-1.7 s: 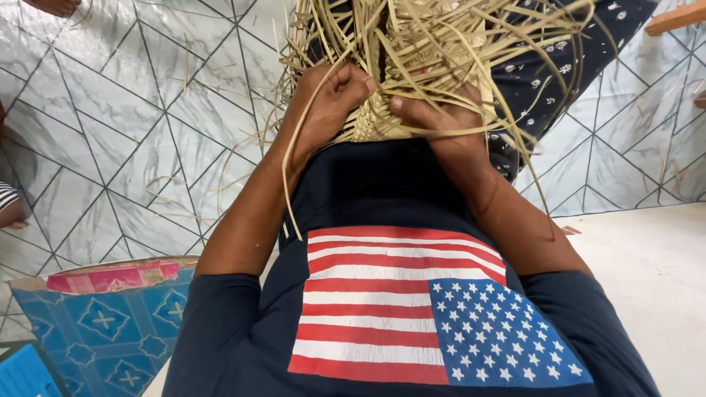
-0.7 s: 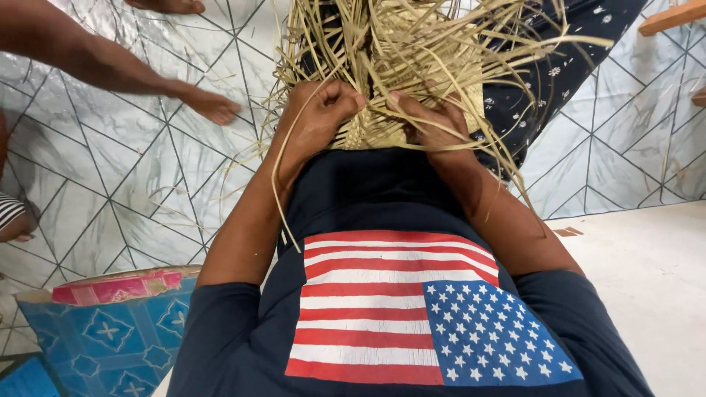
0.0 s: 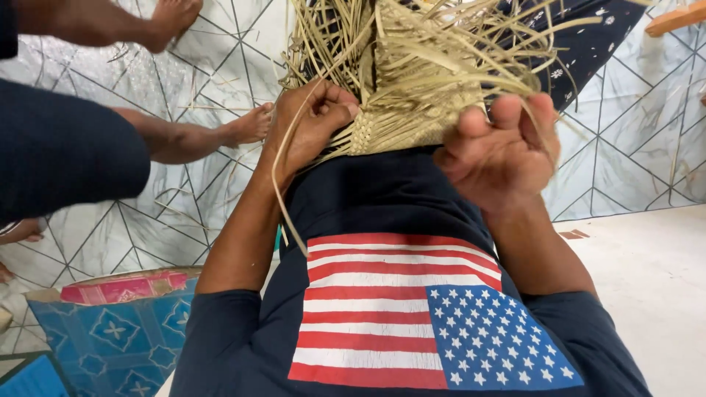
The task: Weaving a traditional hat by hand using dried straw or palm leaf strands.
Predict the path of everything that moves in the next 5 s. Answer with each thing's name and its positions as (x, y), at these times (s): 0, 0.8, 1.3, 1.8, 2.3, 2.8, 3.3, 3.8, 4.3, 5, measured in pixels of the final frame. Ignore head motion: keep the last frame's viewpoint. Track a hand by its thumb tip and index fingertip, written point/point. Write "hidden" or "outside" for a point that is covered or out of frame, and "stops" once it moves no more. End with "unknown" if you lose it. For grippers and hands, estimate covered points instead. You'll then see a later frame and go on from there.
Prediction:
partly woven straw hat with loose strands: (397, 75) (399, 74) (397, 74) (397, 69) (400, 69) (395, 69) (387, 67) (384, 68) (388, 69) (393, 69)
left hand: (353, 112)/(353, 105) (352, 117)/(355, 115) (355, 113)/(355, 110) (352, 131)/(352, 109) (352, 121)/(355, 109) (336, 107)/(347, 104) (330, 92)/(338, 93) (333, 96)/(341, 94) (340, 112)/(345, 106) (346, 120)/(344, 110)
right hand: (544, 98)/(497, 109) (375, 118)/(373, 122) (363, 106)/(364, 95) (383, 109)/(377, 101) (376, 106)/(368, 93) (372, 107)/(372, 107) (376, 91)/(379, 88) (372, 103)/(369, 103) (360, 122)/(363, 106) (369, 105)/(368, 98)

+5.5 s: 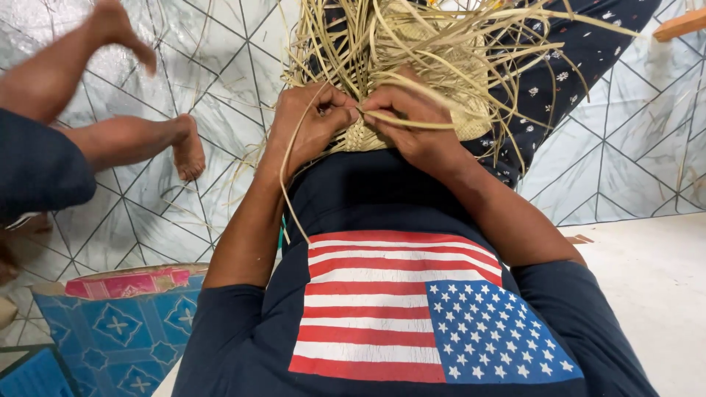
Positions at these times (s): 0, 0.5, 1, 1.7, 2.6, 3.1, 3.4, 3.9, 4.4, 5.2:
left hand: (352, 115)/(352, 109) (349, 111)/(353, 107) (346, 110)/(347, 115) (357, 112)/(351, 111) (355, 106)/(353, 110) (352, 101)/(352, 106) (352, 104)/(351, 111) (364, 104)/(357, 113) (359, 102)/(353, 113) (364, 121)/(360, 109)
right hand: (365, 120)/(364, 114) (365, 123)/(368, 126) (378, 104)/(372, 86) (355, 67)/(352, 58) (352, 76)/(372, 77) (367, 118)/(370, 127) (377, 101)/(376, 97) (357, 81)/(369, 75) unknown

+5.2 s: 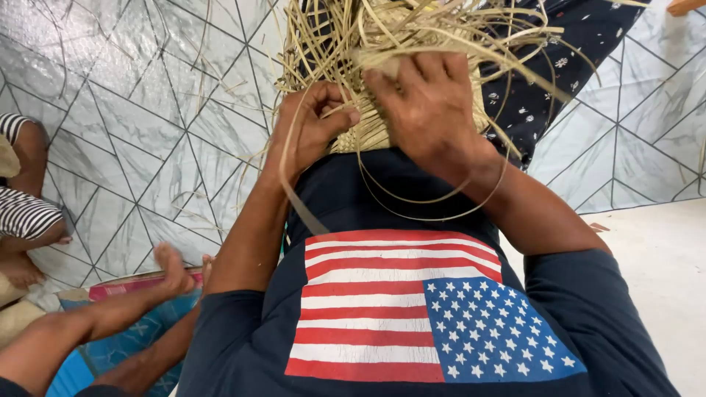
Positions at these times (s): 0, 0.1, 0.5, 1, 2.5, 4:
left hand: (356, 120)/(352, 108) (356, 117)/(350, 100) (356, 114)/(342, 87) (355, 111)/(348, 112) (352, 96)/(351, 97) (349, 87)/(345, 95)
right hand: (374, 83)/(366, 72) (369, 86)/(357, 69) (357, 80)/(362, 84) (350, 78)/(350, 84) (383, 96)/(391, 93) unknown

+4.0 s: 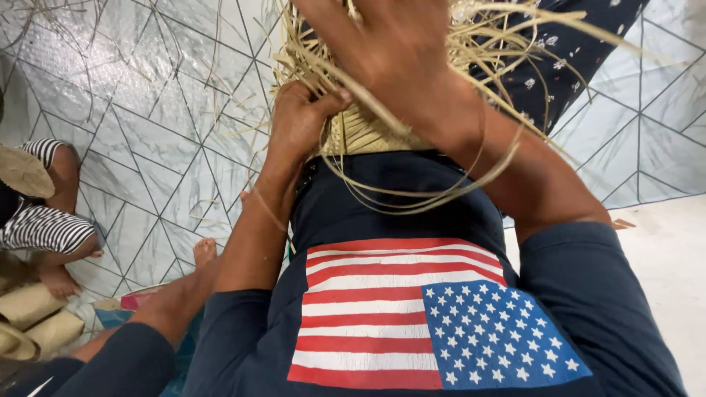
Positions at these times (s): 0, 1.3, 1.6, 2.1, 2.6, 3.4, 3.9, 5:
left hand: (344, 97)/(341, 105) (333, 92)/(329, 97) (329, 95)/(327, 98) (333, 102)/(328, 116) (332, 101)/(318, 130) (330, 131)/(328, 126) (335, 95)/(326, 115) (350, 107)/(347, 107)

